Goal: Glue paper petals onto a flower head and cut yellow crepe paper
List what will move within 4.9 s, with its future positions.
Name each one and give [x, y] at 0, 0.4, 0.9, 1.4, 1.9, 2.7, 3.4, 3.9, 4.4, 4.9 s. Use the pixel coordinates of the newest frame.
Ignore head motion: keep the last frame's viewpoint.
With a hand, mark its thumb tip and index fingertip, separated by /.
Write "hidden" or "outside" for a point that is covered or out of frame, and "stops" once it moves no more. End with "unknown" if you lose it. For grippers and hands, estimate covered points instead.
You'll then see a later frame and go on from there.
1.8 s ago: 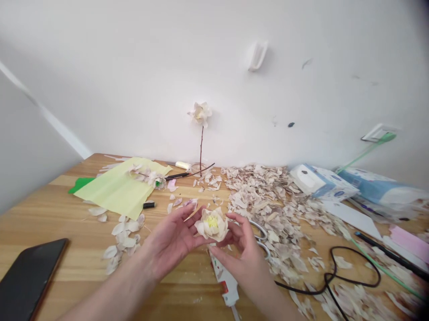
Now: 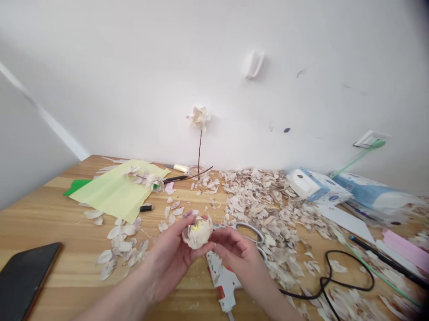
paper flower head with yellow center: [198, 232] [199, 235] [210, 253] [220, 277] [220, 285] [220, 285] [221, 277] [221, 271] [221, 248] [223, 240]
left hand: [196, 217]/[200, 215] [197, 218]/[201, 214] [207, 219]/[205, 223] [210, 232]/[214, 230] [206, 260]/[227, 261] [210, 262]/[225, 257] [211, 251]/[220, 246] [208, 248]/[219, 243] [198, 212]/[210, 214] [197, 208]/[210, 212]
right hand: [212, 243]/[211, 238] [210, 254]/[207, 249] [215, 251]/[213, 252] [229, 256]/[220, 262] [243, 265]/[226, 268] [242, 260]/[226, 267] [231, 251]/[222, 256] [230, 248]/[222, 253] [219, 248]/[217, 242] [222, 247]/[219, 234]

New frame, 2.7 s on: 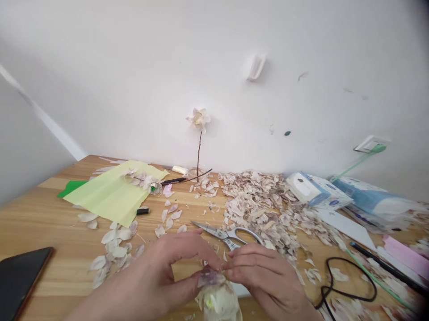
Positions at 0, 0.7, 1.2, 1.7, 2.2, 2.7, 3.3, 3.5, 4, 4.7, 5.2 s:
paper flower head with yellow center: [219, 298] [218, 289] [219, 282] [218, 256] [221, 247] [224, 242] [219, 250] [220, 252] [216, 254] [218, 275] [216, 274]
left hand: [208, 274]/[225, 269] [209, 262]/[219, 256] [207, 258]/[218, 252] [196, 219]/[209, 221] [195, 215]/[209, 218] [193, 243]/[208, 220] [213, 256]/[195, 205] [211, 257]/[196, 204] [193, 251]/[203, 209] [191, 264]/[215, 222] [190, 264]/[213, 222]
right hand: [242, 272]/[225, 280] [230, 261]/[221, 267] [229, 257]/[221, 263] [218, 256]/[215, 250] [221, 255]/[218, 241] [222, 250]/[220, 235] [213, 259]/[214, 244] [211, 259]/[210, 244] [240, 245]/[237, 225] [230, 249]/[223, 232] [234, 252]/[223, 229]

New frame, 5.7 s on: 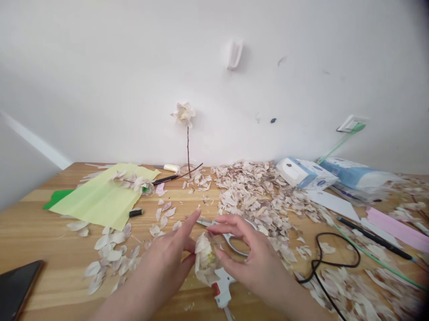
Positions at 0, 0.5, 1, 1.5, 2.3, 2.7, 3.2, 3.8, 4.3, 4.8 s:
paper flower head with yellow center: [206, 259] [209, 258] [209, 253] [193, 221] [187, 214] [156, 221] [154, 250] [187, 271] [189, 264] [184, 268]
left hand: [185, 253]/[202, 209] [191, 250]/[202, 208] [203, 250]/[217, 252] [195, 234]/[199, 228] [192, 224]/[192, 229] [164, 231]/[168, 228] [145, 255]/[156, 249] [174, 269]/[185, 266] [171, 268]/[177, 274] [174, 272]/[173, 279]
right hand: [218, 249]/[216, 222] [222, 237]/[221, 228] [222, 238]/[222, 225] [230, 228]/[230, 215] [186, 238]/[188, 238] outside [184, 290]/[199, 305] [179, 298]/[198, 243] [174, 276]/[193, 240] [170, 279]/[191, 242]

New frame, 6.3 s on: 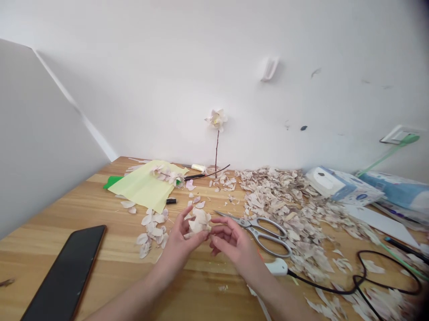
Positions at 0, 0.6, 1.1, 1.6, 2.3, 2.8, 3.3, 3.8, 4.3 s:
paper flower head with yellow center: [199, 223] [202, 226] [201, 223] [208, 245] [210, 263] stops
left hand: [208, 228]/[192, 206] [212, 231]/[199, 210] [210, 228]/[199, 210] [200, 256]/[208, 217] [170, 188]/[175, 192] [168, 219]/[162, 221] [174, 227]/[177, 231] [212, 229]/[215, 235] [219, 227]/[218, 240]
right hand: [211, 234]/[211, 223] [218, 229]/[222, 242] [225, 217]/[229, 235] [255, 225]/[261, 239] [263, 218]/[265, 227] [260, 222]/[262, 227] [257, 222]/[259, 220] [214, 234]/[220, 215] [222, 226]/[223, 218]

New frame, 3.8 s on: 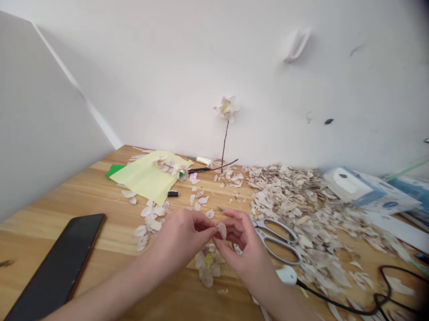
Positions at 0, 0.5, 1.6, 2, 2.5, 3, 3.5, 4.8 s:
pale paper petal: [222, 230] [220, 226] [212, 228] stops
pale paper petal: hidden hidden hidden hidden hidden hidden [175, 192] [220, 215]
left hand: [214, 229]/[217, 236] [222, 228]/[220, 241] [185, 217]/[184, 221] [148, 213]/[152, 205] [168, 205]/[169, 202] [164, 226]/[175, 223] [176, 204]/[179, 208] [223, 211]/[210, 197]
right hand: [216, 234]/[224, 214] [225, 227]/[228, 218] [230, 223]/[233, 213] [236, 220]/[238, 211] [237, 220]/[239, 212] [236, 221]/[238, 215] [239, 219]/[241, 212] [223, 226]/[229, 214]

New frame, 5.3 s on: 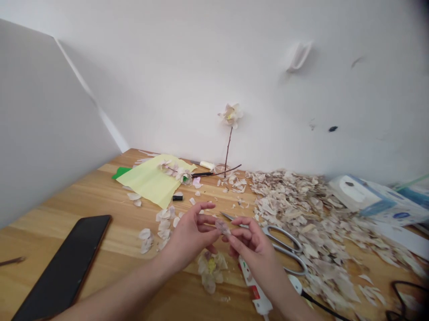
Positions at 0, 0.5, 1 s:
pale paper petal: [223, 229] [221, 246] [215, 222]
left hand: [227, 231]/[215, 208] [220, 253]/[223, 240] [221, 224]/[213, 217]
right hand: [228, 232]/[233, 226] [226, 250]/[229, 239] [284, 289]/[257, 253]

